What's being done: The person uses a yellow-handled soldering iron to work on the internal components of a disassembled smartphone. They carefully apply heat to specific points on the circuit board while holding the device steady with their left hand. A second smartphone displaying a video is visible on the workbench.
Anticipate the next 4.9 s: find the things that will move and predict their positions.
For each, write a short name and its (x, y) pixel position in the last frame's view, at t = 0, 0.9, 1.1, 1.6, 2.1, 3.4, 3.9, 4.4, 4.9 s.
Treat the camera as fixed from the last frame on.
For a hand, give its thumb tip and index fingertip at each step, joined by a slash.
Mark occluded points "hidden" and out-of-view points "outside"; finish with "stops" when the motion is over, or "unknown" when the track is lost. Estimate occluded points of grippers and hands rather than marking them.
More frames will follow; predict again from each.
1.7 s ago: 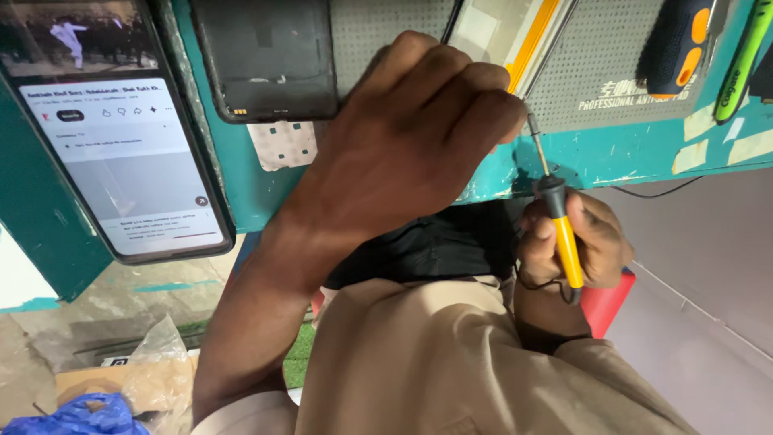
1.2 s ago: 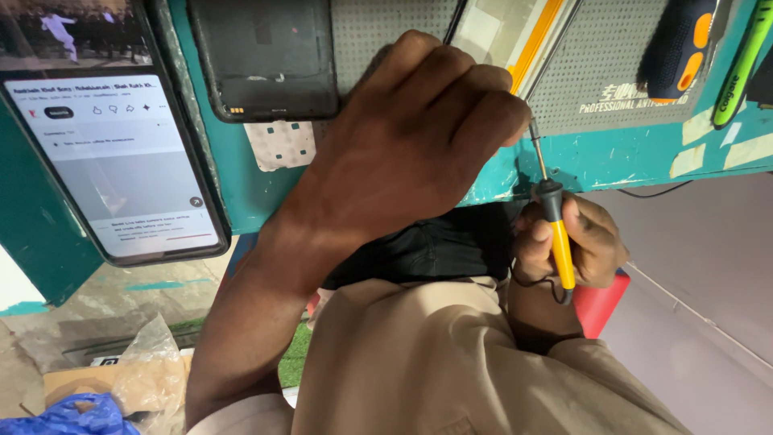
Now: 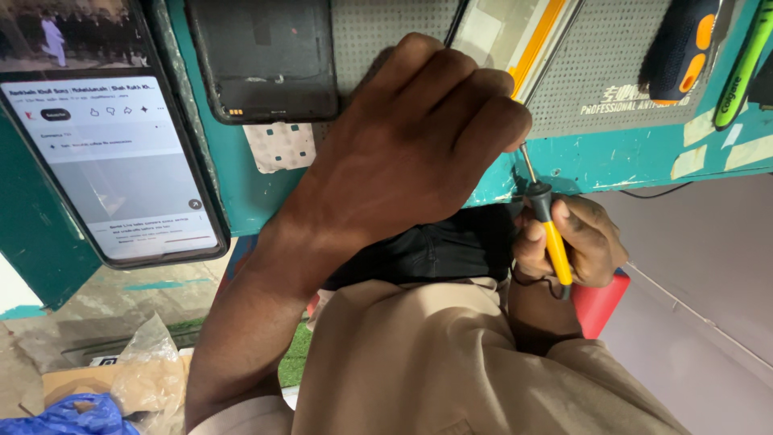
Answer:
yellow-handled soldering iron: (550, 224) (612, 222) (604, 222) (607, 214) (610, 223) (684, 192) (681, 191) (671, 202) (657, 202)
disassembled smartphone with orange flex cable: (517, 33) (533, 2) outside outside outside outside outside outside outside
left hand: (499, 125)/(486, 132) (507, 109)/(503, 106) (504, 108)/(504, 97) (486, 109)/(500, 88) (488, 102)/(507, 78) (472, 113)/(491, 84) (471, 118)/(492, 81) (483, 117)/(491, 90) (481, 109)/(496, 91)
right hand: (536, 215)/(559, 206) (592, 219)/(617, 199) (588, 212)/(611, 199) (590, 192)/(610, 191) (593, 210)/(613, 200) (651, 182)/(727, 147) (634, 190)/(725, 139) (623, 205)/(681, 163) (608, 195)/(662, 164)

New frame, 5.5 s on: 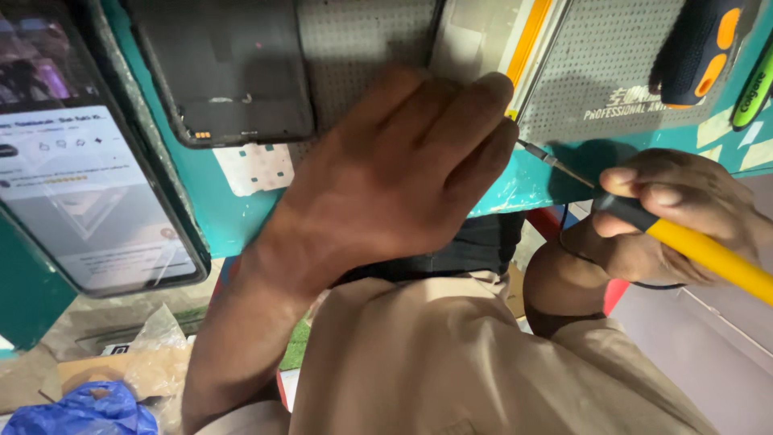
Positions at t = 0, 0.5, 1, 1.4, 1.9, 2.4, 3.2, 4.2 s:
yellow-handled soldering iron: (653, 226) (643, 217) (645, 219) (706, 224) (694, 222) (691, 242) (659, 223) (649, 238)
disassembled smartphone with orange flex cable: (500, 27) (508, 24) outside outside outside outside outside outside
left hand: (458, 154)/(481, 121) (491, 172)/(488, 156) (468, 158)/(489, 138) (448, 139)/(519, 122) (474, 111)/(545, 78) (513, 137)/(582, 92) (491, 125)/(543, 91) (512, 124)/(562, 91)
right hand: (593, 221)/(659, 188) (605, 194)/(670, 168) (590, 198)/(675, 192) (652, 216)/(739, 199) (643, 208)/(706, 202) (653, 207)/(719, 231) (617, 181)/(676, 208) (634, 220)/(667, 218)

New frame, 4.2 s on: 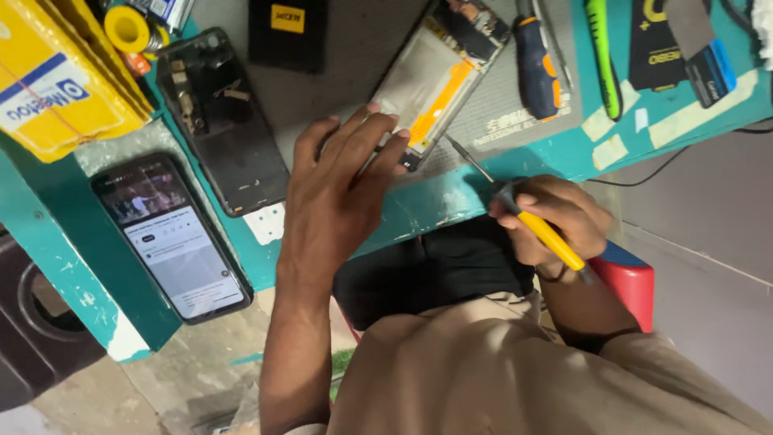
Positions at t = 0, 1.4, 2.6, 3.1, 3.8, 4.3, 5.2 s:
yellow-handled soldering iron: (522, 215) (516, 216) (535, 217) (535, 217) (532, 215) (530, 217) (538, 215)
disassembled smartphone with orange flex cable: (435, 79) (444, 73) (453, 72) (452, 72) (439, 87) stops
black phone back cover: (225, 123) (225, 123) (225, 123) (225, 123) (225, 123) (225, 123) (329, 232)
yellow spool of solder wire: (127, 28) (127, 28) (127, 28) (127, 28) hidden hidden (229, 180)
left hand: (394, 162)/(402, 139) (382, 169)/(383, 136) (407, 179)/(388, 136) (409, 191)/(378, 136) (173, 80)/(149, 36) (164, 69)/(126, 12) (248, 193)/(197, 175)
right hand: (508, 205)/(526, 198) (497, 208)/(514, 199) (510, 211)/(535, 195) (514, 210)/(533, 194) (525, 217)/(531, 192) (509, 205)/(528, 198) (520, 219)/(538, 194)

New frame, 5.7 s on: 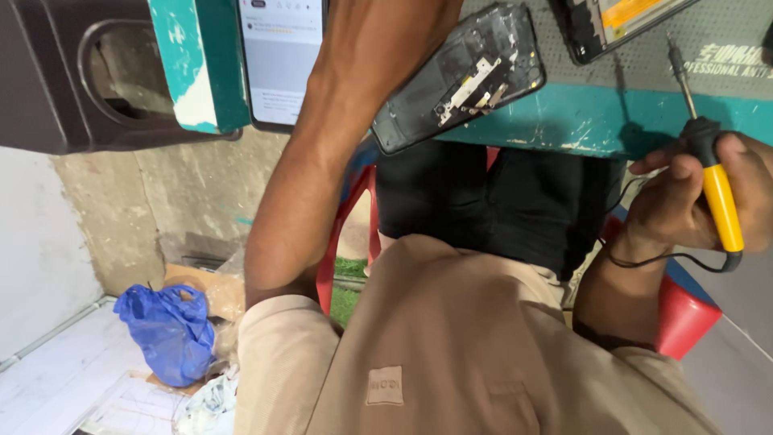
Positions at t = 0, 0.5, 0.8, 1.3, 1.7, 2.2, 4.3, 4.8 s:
yellow-handled soldering iron: (713, 167) (715, 145) (718, 139) (712, 154) (701, 160) (694, 156) (696, 168) (719, 149)
black phone back cover: (457, 80) (457, 80) (448, 88) (441, 86) (404, 53) outside hidden hidden
right hand: (687, 171)/(737, 143) (693, 145)/(739, 122) (696, 137)/(740, 113) (690, 152)/(732, 133) (680, 154)/(725, 135) (671, 153)/(709, 130) (671, 167)/(708, 140) (708, 140)/(762, 108)

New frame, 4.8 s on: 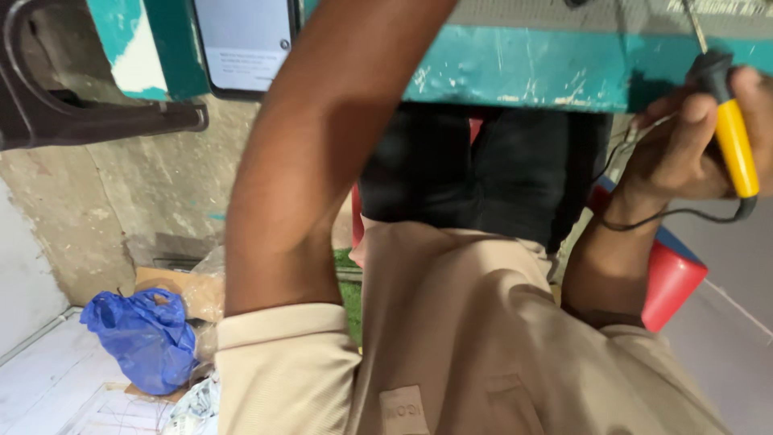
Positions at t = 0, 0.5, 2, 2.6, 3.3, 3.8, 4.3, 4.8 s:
yellow-handled soldering iron: (726, 104) (727, 84) outside outside (643, 137) (572, 127) (565, 119) (564, 116)
right hand: (715, 94)/(771, 58) (714, 76)/(755, 33) outside outside (620, 112)/(654, 104) (554, 110)/(580, 103) (542, 106)/(570, 96) (541, 101)/(568, 91)

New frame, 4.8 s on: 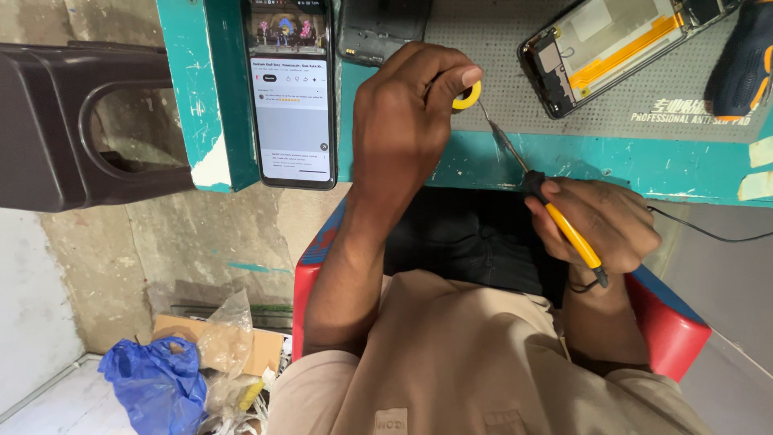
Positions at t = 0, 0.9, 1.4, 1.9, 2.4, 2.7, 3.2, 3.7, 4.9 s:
yellow-handled soldering iron: (550, 205) (546, 205) (543, 207) (545, 198) (547, 194) (550, 185) (559, 192) (563, 204) (570, 190)
yellow spool of solder wire: (466, 92) (469, 93) (469, 92) (461, 89) (465, 106) (467, 110) (476, 114) (480, 121) (485, 96)
left hand: (469, 65)/(469, 69) (477, 63)/(470, 69) (479, 61)/(469, 68) (459, 58)/(458, 57) (468, 72)/(465, 70) (471, 74)/(467, 71) (485, 82)/(475, 67) (501, 92)/(481, 77) (511, 112)/(487, 45)
right hand: (531, 194)/(551, 187) (530, 192)/(550, 186) (525, 197)/(545, 192) (531, 183)/(546, 175) (534, 203)/(545, 176) (537, 199)/(549, 168) (541, 193)/(561, 172) (551, 205)/(569, 182) (558, 186)/(577, 170)

